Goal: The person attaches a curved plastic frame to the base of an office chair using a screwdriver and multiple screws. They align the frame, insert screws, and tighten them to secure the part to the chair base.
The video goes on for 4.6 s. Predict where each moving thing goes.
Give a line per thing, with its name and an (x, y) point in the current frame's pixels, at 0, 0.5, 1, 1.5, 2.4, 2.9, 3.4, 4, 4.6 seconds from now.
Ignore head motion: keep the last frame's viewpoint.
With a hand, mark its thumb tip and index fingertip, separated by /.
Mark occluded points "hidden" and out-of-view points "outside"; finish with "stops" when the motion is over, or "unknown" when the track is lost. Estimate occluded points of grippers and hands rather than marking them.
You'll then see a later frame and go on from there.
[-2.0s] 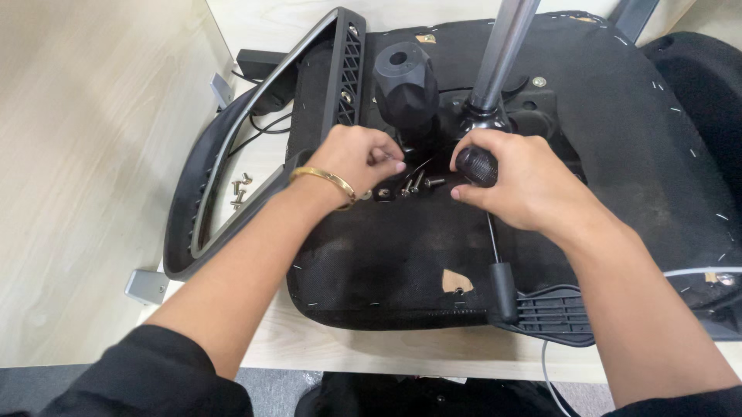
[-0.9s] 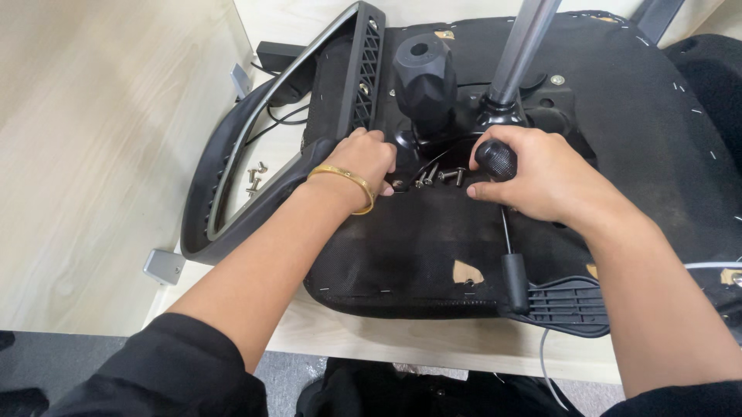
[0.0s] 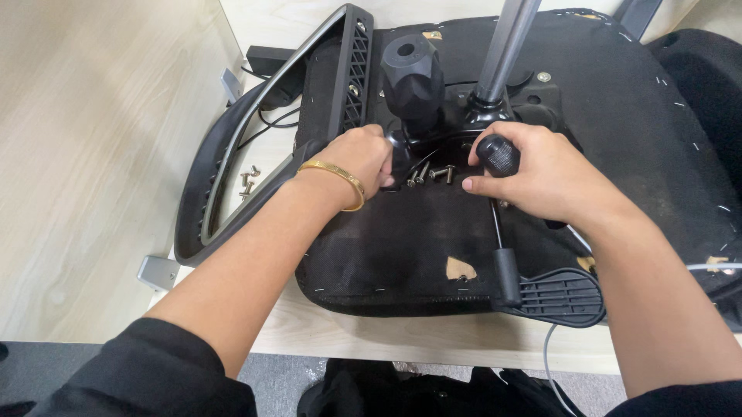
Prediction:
black-handled screwdriver: (516, 176) (540, 190) (517, 171) (526, 164) (530, 164) (522, 149) (528, 154) (514, 132) (508, 141)
silver screw with washer: hidden hidden hidden hidden (458, 115) (443, 110) (456, 111) (461, 119) (465, 123)
left hand: (389, 182)/(379, 178) (450, 190)/(444, 187) (451, 177)/(451, 171) (458, 175)/(460, 165) (455, 116)/(458, 119) (437, 107)/(445, 112) (452, 122)/(455, 121) (454, 125)/(453, 115) (458, 130)/(446, 98)
right hand: (466, 189)/(477, 167) (481, 188)/(496, 167) (468, 173)/(479, 159) (469, 159)/(479, 141) (456, 132)/(471, 122) (462, 122)/(476, 117) (459, 113)/(469, 100) (450, 126)/(470, 108) (449, 132)/(473, 120)

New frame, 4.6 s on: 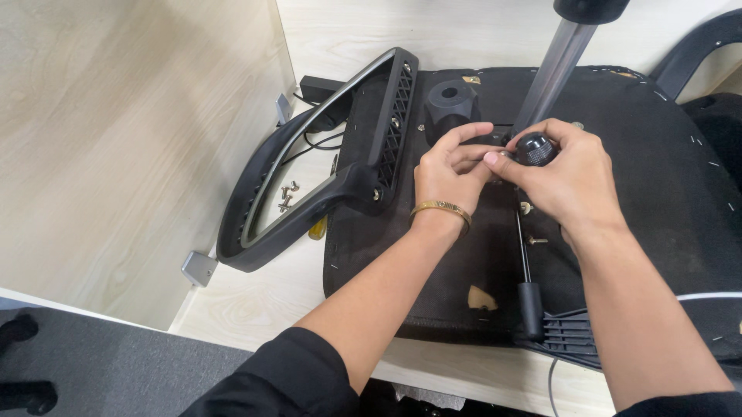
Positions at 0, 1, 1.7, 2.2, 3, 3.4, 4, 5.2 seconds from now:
black-handled screwdriver: (545, 174) (548, 201) (568, 246) (634, 242) (662, 251) (652, 234) (699, 224) (553, 235)
silver screw with washer: (506, 153) (503, 178) (512, 193) hidden hidden (494, 206) (485, 219) (485, 219)
left hand: (497, 158)/(490, 128) (495, 171)/(492, 154) (508, 202)/(508, 191) (494, 205)/(490, 200) (490, 215)/(489, 200) (487, 227)/(494, 206) (472, 237)/(472, 218) (387, 217)/(370, 161)
right hand: (489, 159)/(513, 151) (489, 199)/(507, 176) (511, 212)/(515, 201) (606, 179)/(618, 162) (662, 195)/(693, 168) (700, 183)/(712, 160) (703, 158)/(704, 117) (495, 237)/(509, 215)

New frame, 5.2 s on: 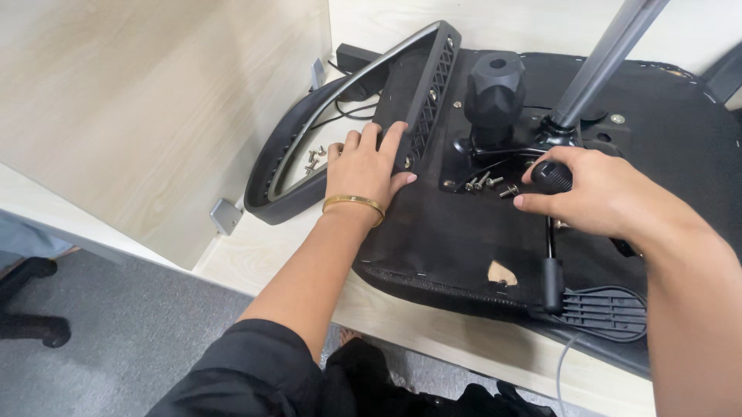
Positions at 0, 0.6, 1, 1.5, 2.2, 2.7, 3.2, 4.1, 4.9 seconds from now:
black-handled screwdriver: (580, 206) (639, 213) (667, 159) outside outside (705, 224) (610, 210) (608, 191) (628, 200)
curved black plastic armrest frame: (354, 125) (347, 119) (348, 119) (332, 125) (332, 125) (332, 125) (341, 118) (288, 86) (289, 88)
left hand: (412, 179)/(401, 121) (413, 135)/(376, 147) (436, 137)/(437, 83) (566, 151)/(551, 60) (546, 171)/(526, 76) (528, 162)/(528, 131) (411, 152)/(380, 138) outside/(256, 27) (283, 62)/(299, 4)
right hand: (520, 204)/(535, 186) (597, 193)/(653, 139) (612, 163)/(649, 105) outside outside (730, 138)/(740, 117) (603, 117)/(596, 107) (561, 121)/(596, 105) (599, 120)/(631, 95)

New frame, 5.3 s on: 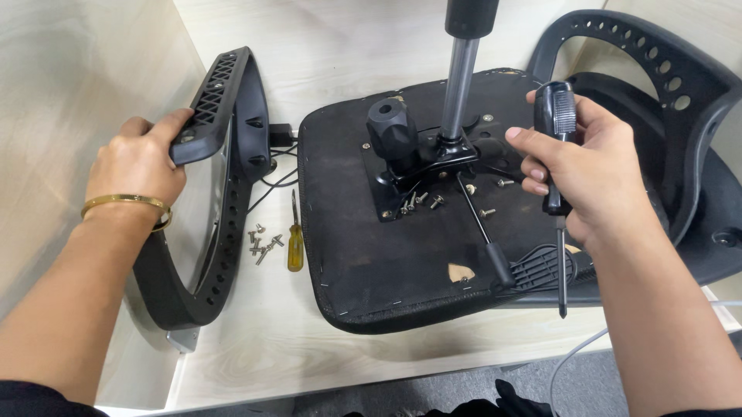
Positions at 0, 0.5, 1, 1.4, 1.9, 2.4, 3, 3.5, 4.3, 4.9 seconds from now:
black-handled screwdriver: (558, 189) (544, 197) (500, 213) (407, 234) (402, 234) (429, 285) (435, 237) (537, 180) (489, 117) (483, 99)
curved black plastic armrest frame: (206, 188) (195, 190) (156, 160) (172, 144) (228, 175) (249, 170) (264, 125) (403, 116) (381, 106) (376, 128)
left hand: (167, 159)/(188, 111) (140, 154)/(161, 93) (86, 61)/(64, 73) outside/(11, 3) (165, 132)/(138, 97) (181, 137)/(157, 105) (119, 123)/(112, 113) (229, 149)/(234, 146) (287, 186)/(300, 176) (286, 167)/(270, 152)
right hand: (513, 134)/(528, 106) (499, 146)/(515, 117) (456, 162)/(464, 152) (372, 172)/(379, 177) (348, 178)/(374, 172) (367, 244)/(377, 248) (385, 167)/(386, 174) (470, 126)/(477, 143) (430, 114)/(454, 82) (482, 42)/(463, 22)

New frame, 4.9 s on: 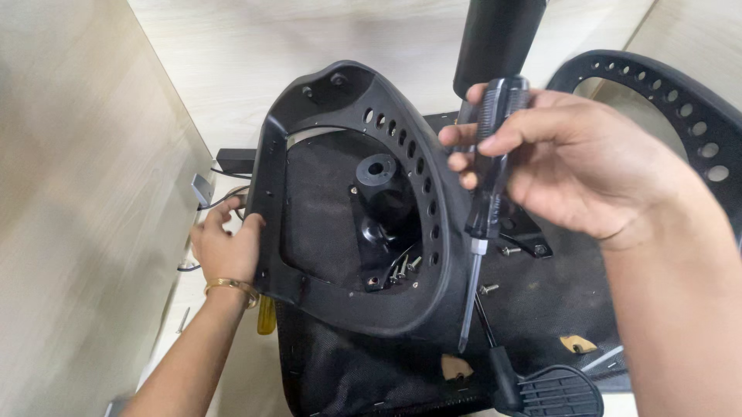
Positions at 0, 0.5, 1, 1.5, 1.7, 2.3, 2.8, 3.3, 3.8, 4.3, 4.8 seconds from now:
black-handled screwdriver: (487, 197) (391, 205) (359, 152) (332, 176) (329, 182) (330, 182) (320, 184) (319, 182) (310, 185) (304, 185) (283, 195)
curved black plastic armrest frame: (359, 203) (343, 213) (333, 201) stops
left hand: (259, 220)/(243, 201) (329, 274)/(332, 267) (321, 261)/(333, 237) (333, 261)/(342, 248) (337, 268)/(345, 260) (344, 270)/(351, 259) (346, 268)/(353, 254) (341, 268)/(348, 257) (342, 270)/(349, 259) (346, 273)/(355, 260) (350, 279)/(355, 277)
right hand: (490, 136)/(468, 102) (393, 122)/(384, 140) (343, 110)/(377, 66) (302, 146)/(325, 70) (298, 161)/(319, 86) (296, 169)/(316, 82) (286, 179)/(296, 76) (288, 181)/(300, 69) (282, 195)/(291, 75) (290, 200)/(276, 86) (273, 208)/(241, 108)

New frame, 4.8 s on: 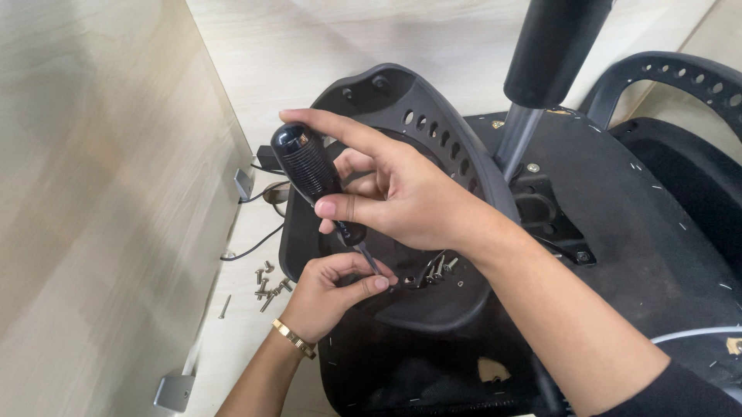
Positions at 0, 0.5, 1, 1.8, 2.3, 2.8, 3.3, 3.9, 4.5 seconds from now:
black-handled screwdriver: (329, 199) (335, 198) (334, 190) (345, 195) (345, 199) (342, 199) (344, 199) (340, 193) (351, 199)
left hand: (384, 282)/(388, 280) (384, 285)/(386, 281) (375, 281)/(379, 272) (294, 261)/(303, 252) (383, 299)/(386, 283) (383, 284)/(387, 273) (381, 285)/(384, 276) (382, 283)/(385, 275) (391, 291)/(393, 284)
right hand: (319, 213)/(290, 111) (322, 207)/(301, 105) (317, 213)/(314, 114) (336, 192)/(315, 95) (319, 208)/(302, 105) (328, 218)/(306, 110) (321, 215)/(305, 106) (313, 214)/(303, 107) (322, 206)/(319, 101)

